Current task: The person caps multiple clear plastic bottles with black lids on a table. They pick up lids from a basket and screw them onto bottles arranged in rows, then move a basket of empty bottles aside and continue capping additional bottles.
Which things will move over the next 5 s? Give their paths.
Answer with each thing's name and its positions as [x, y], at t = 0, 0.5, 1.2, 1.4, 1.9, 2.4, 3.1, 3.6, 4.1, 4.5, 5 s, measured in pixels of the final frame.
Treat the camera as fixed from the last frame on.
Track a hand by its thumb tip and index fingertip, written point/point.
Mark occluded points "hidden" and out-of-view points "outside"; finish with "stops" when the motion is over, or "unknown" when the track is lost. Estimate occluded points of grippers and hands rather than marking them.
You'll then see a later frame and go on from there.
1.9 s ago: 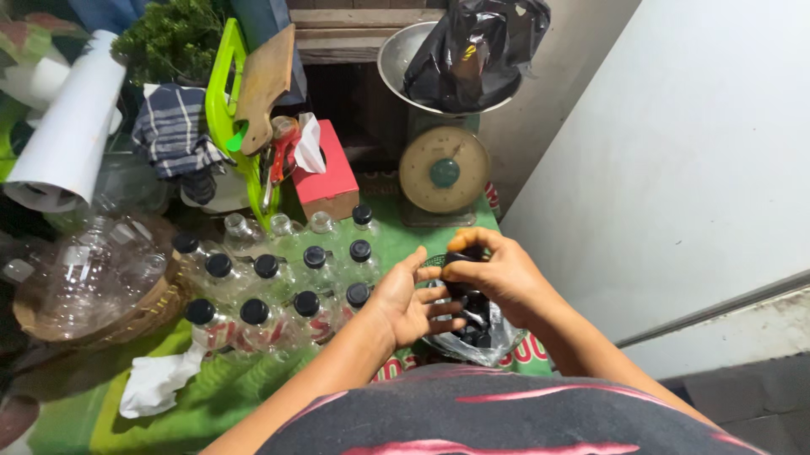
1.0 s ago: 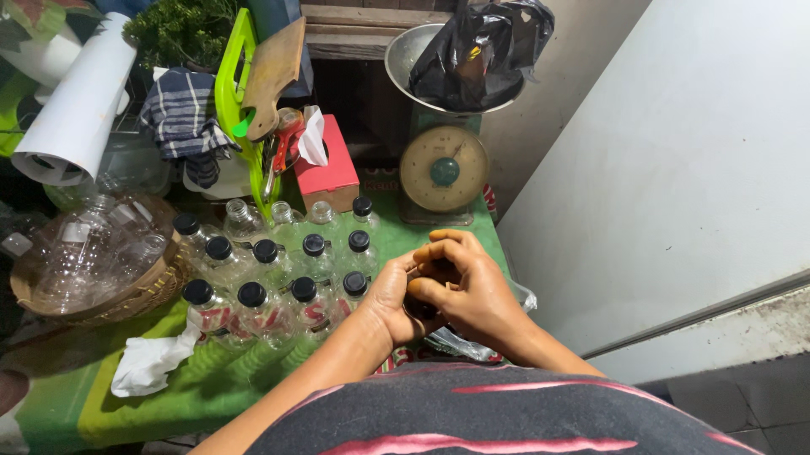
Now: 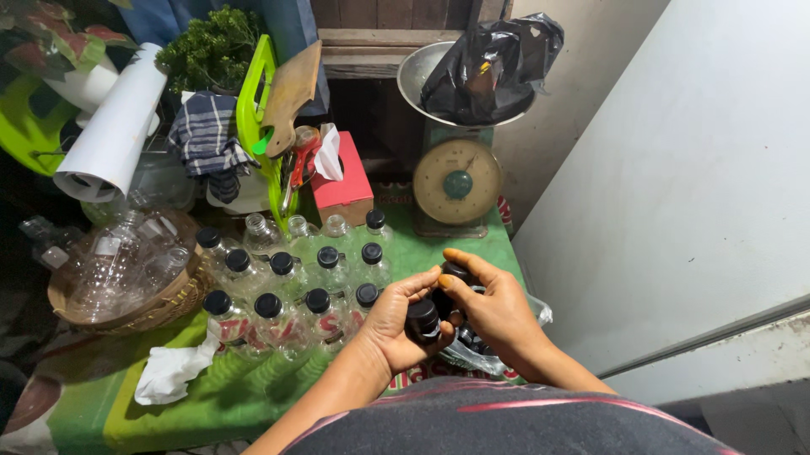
black bottle cap: [456, 270] [461, 275] [451, 276] [443, 272] [391, 260] [313, 220] [332, 206] [326, 209] [322, 210] [315, 210] [294, 208]
black bottle cap: [423, 316] [429, 319] [415, 318] [405, 316] [362, 305] [273, 278] [260, 280] [260, 276] [261, 278] [258, 282] [263, 285]
left hand: [435, 267]/[449, 283] [445, 278]/[457, 285] [423, 280]/[434, 284] [411, 280]/[421, 279] [367, 272]/[377, 271] [280, 247]/[292, 247] [256, 239]/[274, 246] [254, 243]/[266, 236] [256, 245]/[270, 239] [258, 249]/[272, 241] [266, 245]/[281, 247]
right hand: [444, 281]/[442, 254] [453, 290]/[449, 263] [445, 290]/[440, 260] [438, 285]/[435, 257] [391, 273]/[390, 244] [315, 231]/[327, 205] [340, 218]/[338, 194] [334, 223]/[333, 200] [330, 223]/[327, 201] [325, 224]/[320, 195] [273, 241]/[276, 230]

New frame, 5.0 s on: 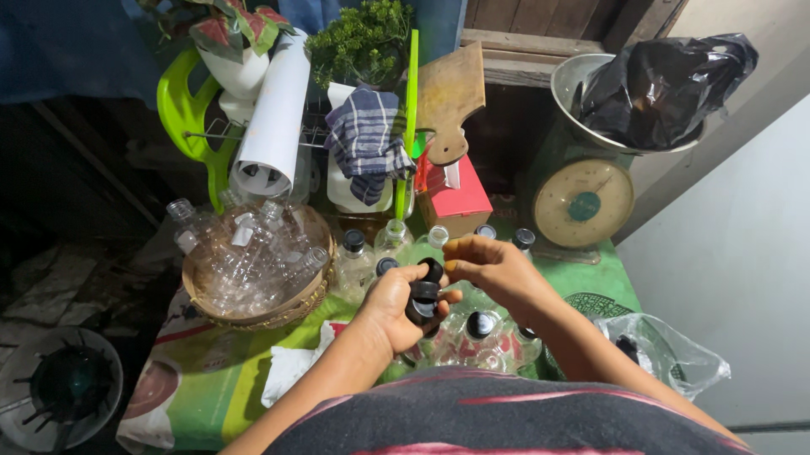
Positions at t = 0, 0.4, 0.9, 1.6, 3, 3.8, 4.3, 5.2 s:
black bottle cap: [430, 269] [427, 264] [438, 234] stops
black bottle cap: [424, 291] [429, 294] [427, 284] [415, 280] [424, 269] [425, 225] [401, 216] [393, 218]
black bottle cap: [421, 310] [422, 312] [416, 311] [404, 305] [399, 299] [387, 290] [378, 281] [376, 280]
left hand: [427, 265]/[441, 269] [428, 268]/[447, 272] [418, 264]/[437, 269] [403, 265]/[420, 265] [413, 253]/[423, 259] [390, 264]/[395, 267] [369, 269]/[375, 262] [364, 269]/[371, 262]
right hand: [451, 266]/[444, 251] [436, 274]/[429, 247] [442, 248]/[441, 236] [447, 245]/[446, 221] [430, 251]/[417, 248] [418, 239]/[421, 221] [398, 230]/[396, 207] [393, 231]/[385, 211]

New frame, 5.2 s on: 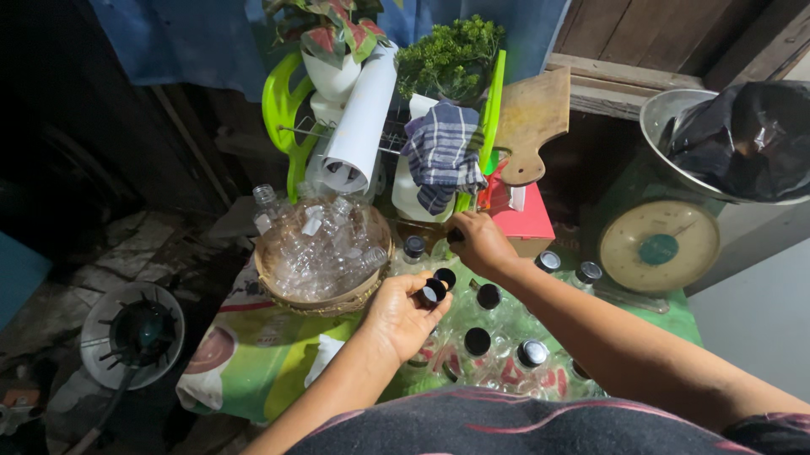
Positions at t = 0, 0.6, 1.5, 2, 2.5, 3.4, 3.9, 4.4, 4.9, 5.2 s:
black bottle cap: [432, 293] [431, 292] [458, 304] [478, 312] [496, 311] [531, 353] [477, 307] [430, 297] [433, 291] [418, 283]
left hand: [423, 280]/[429, 274] [424, 280]/[432, 271] [469, 299]/[472, 290] [469, 310]/[458, 283] [482, 299]/[476, 286] [478, 351]/[474, 336] [410, 301]/[408, 288] [383, 290]/[394, 260] [368, 266]/[370, 260] [375, 261]/[364, 256]
right hand: [454, 247]/[450, 227] [453, 242]/[455, 220] [460, 317]/[463, 287] [454, 327]/[472, 311] [487, 326]/[506, 299] [522, 365]/[533, 333] [466, 314]/[484, 289] [415, 302]/[437, 283] [419, 299]/[441, 278] [404, 288]/[425, 267]

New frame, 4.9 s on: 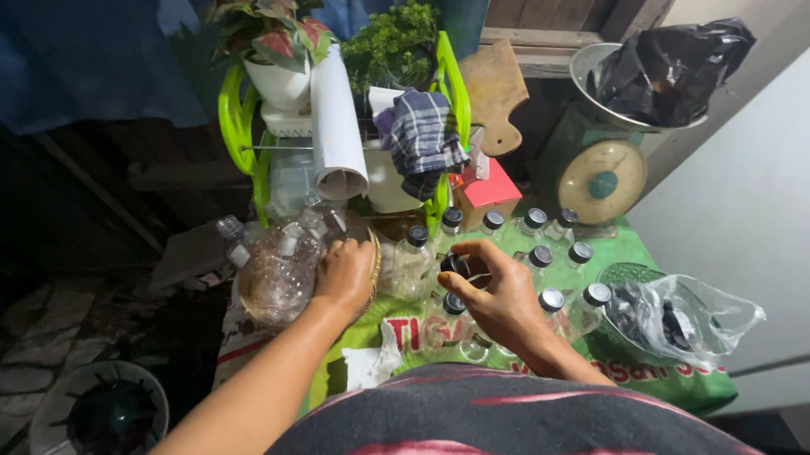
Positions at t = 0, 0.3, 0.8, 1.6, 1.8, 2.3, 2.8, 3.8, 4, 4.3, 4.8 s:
black bottle cap: [453, 267] [438, 263] [441, 261] [436, 267] [444, 262] [458, 266] [480, 287] [425, 313] [418, 315] [410, 321] [406, 323]
clear plastic bottle: hidden hidden hidden hidden hidden hidden [409, 322] [402, 332] [401, 333] stops
left hand: [365, 265]/[366, 258] [374, 258]/[362, 255] [377, 254]/[378, 250] [383, 245]/[378, 235] [391, 244]/[389, 232] [412, 261]/[408, 253] [416, 303]/[414, 295] [409, 334]/[402, 295] [408, 335]/[401, 296] stops
right hand: [444, 277]/[456, 252] [427, 271]/[438, 246] [430, 269]/[441, 245] [427, 277]/[436, 253] [433, 270]/[443, 246] [454, 277]/[464, 255] [470, 296]/[479, 271] [419, 332]/[423, 301] [413, 334]/[415, 304] [408, 338]/[405, 311] [408, 341]/[399, 314]

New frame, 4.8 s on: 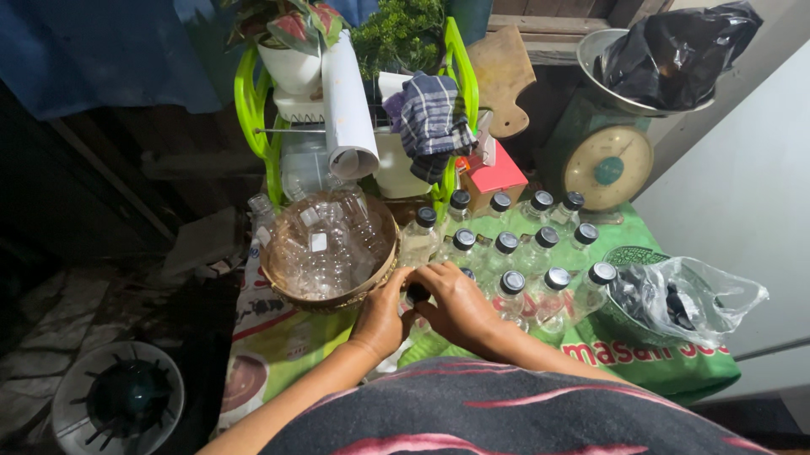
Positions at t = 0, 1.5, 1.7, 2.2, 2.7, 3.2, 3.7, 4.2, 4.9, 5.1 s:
black bottle cap: [418, 292] [449, 257] [518, 257] [691, 322] [711, 349] [741, 261] [701, 185] [617, 205] [609, 203] [607, 203]
clear plastic bottle: [411, 310] [441, 306] [497, 322] [654, 369] [687, 380] [711, 293] [680, 212] [607, 228] [591, 234] [586, 236]
green plastic basket with a bag of black caps: [656, 296] [656, 296] [656, 296] [656, 296] [656, 296] [656, 296] [640, 307] [680, 322] [690, 324] [690, 322]
left hand: [421, 311]/[414, 269] [466, 287]/[456, 247] [548, 292]/[536, 244] [741, 358]/[748, 310] [765, 384]/[778, 340] [800, 285]/outside [740, 198]/[754, 162] [642, 210]/[648, 189] [627, 214]/[629, 194] [624, 213]/[618, 189]
right hand: [419, 309]/[410, 283] [486, 302]/[490, 285] [537, 310]/[540, 297] [667, 371]/[655, 361] [656, 355]/[644, 358] [644, 330]/[638, 329] [679, 347]/[673, 347] [721, 357]/[713, 353] [715, 361]/[705, 354] [709, 360]/[701, 359]

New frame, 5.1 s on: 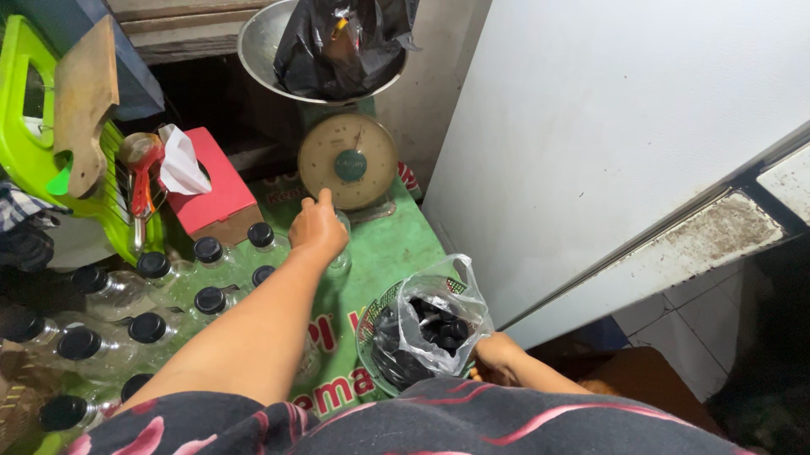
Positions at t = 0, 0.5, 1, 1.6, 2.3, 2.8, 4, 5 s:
clear plastic bottle: [338, 245] [336, 245] [325, 232] stops
green plastic basket with a bag of black caps: [421, 334] [421, 334] [437, 322] [463, 319] [413, 389] outside outside outside
left hand: [336, 224]/[326, 196] [335, 229]/[317, 188] [377, 277]/[356, 238] [394, 330]/[364, 293] [316, 435]/[322, 378] outside outside outside
right hand: [467, 352]/[461, 353] [474, 356]/[469, 351] [485, 354]/[480, 347] [519, 353]/[516, 349] [490, 400]/[480, 387] outside outside outside

